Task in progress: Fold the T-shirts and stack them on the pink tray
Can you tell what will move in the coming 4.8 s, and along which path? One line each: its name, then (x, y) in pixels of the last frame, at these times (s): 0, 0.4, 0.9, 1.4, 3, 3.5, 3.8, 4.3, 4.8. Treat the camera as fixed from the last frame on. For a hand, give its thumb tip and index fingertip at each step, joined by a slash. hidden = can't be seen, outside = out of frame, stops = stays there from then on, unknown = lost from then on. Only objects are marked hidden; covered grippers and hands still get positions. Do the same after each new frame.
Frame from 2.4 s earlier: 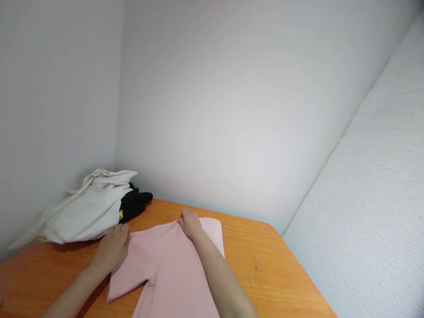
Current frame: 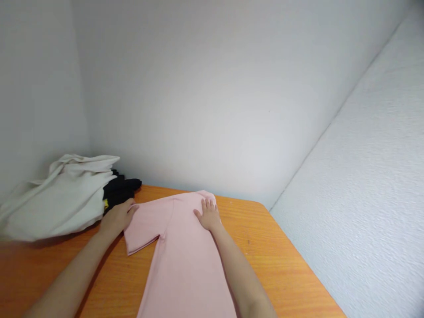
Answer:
pink T-shirt: (185, 256) (183, 259) (183, 256) (184, 252) (190, 249) (190, 249) (187, 253) (189, 272) (189, 272)
left hand: (137, 205)/(134, 209) (154, 209)/(154, 205) (150, 237)/(155, 237) (137, 211)/(131, 208) (182, 199)/(183, 199) (182, 208)/(181, 201) (183, 209)/(182, 202) (183, 210)/(182, 200) (181, 215)/(182, 203)
right hand: (195, 211)/(204, 200) (194, 215)/(204, 203) (194, 223)/(204, 211) (168, 235)/(181, 209) (162, 243)/(166, 231) (164, 239)/(164, 229) (162, 245)/(166, 227) (128, 310)/(140, 270) unknown

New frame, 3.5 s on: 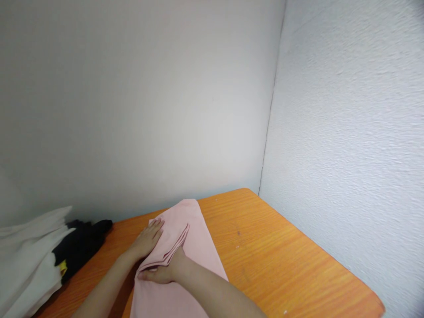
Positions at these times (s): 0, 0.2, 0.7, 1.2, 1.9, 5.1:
pink T-shirt: (182, 269) (180, 275) (187, 294) (187, 294) (187, 294) outside
left hand: (161, 230)/(162, 222) (164, 230)/(163, 222) (165, 231)/(163, 221) (158, 239)/(159, 225) (156, 281)/(160, 257) unknown
right hand: (138, 277)/(140, 264) (136, 285)/(142, 260) outside unknown

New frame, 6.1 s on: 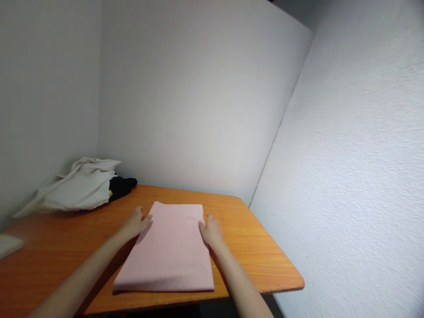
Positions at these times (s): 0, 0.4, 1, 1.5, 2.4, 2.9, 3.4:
pink T-shirt: (171, 246) (172, 246) (175, 247) (175, 247) (168, 257) (208, 245) (245, 234)
right hand: (203, 225)/(208, 218) (213, 276)/(213, 260) (188, 236)/(195, 220) (180, 243)/(185, 229) (220, 276)/(226, 276) unknown

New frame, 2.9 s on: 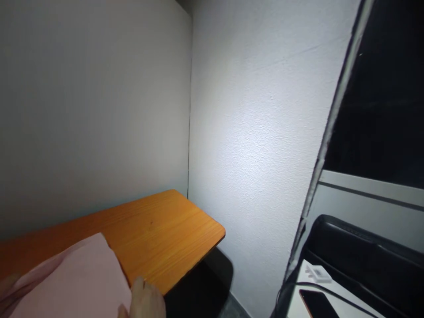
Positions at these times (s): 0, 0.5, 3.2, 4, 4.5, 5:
pink T-shirt: (115, 274) (162, 231) (192, 232) stops

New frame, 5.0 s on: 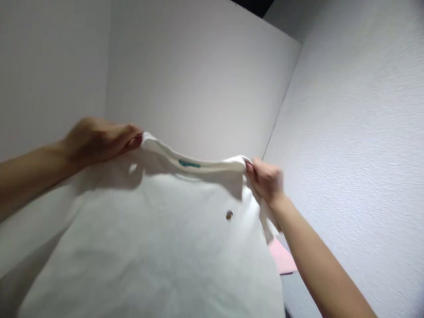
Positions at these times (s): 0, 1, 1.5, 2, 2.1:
left hand: (140, 138)/(137, 135) (134, 212)/(136, 205) (149, 210)/(152, 205) (168, 216)/(166, 208) (167, 216)/(166, 208)
right hand: (238, 162)/(242, 161) (190, 215)/(196, 208) (187, 214)/(193, 207) (172, 215)/(179, 208) (172, 215)/(179, 208)

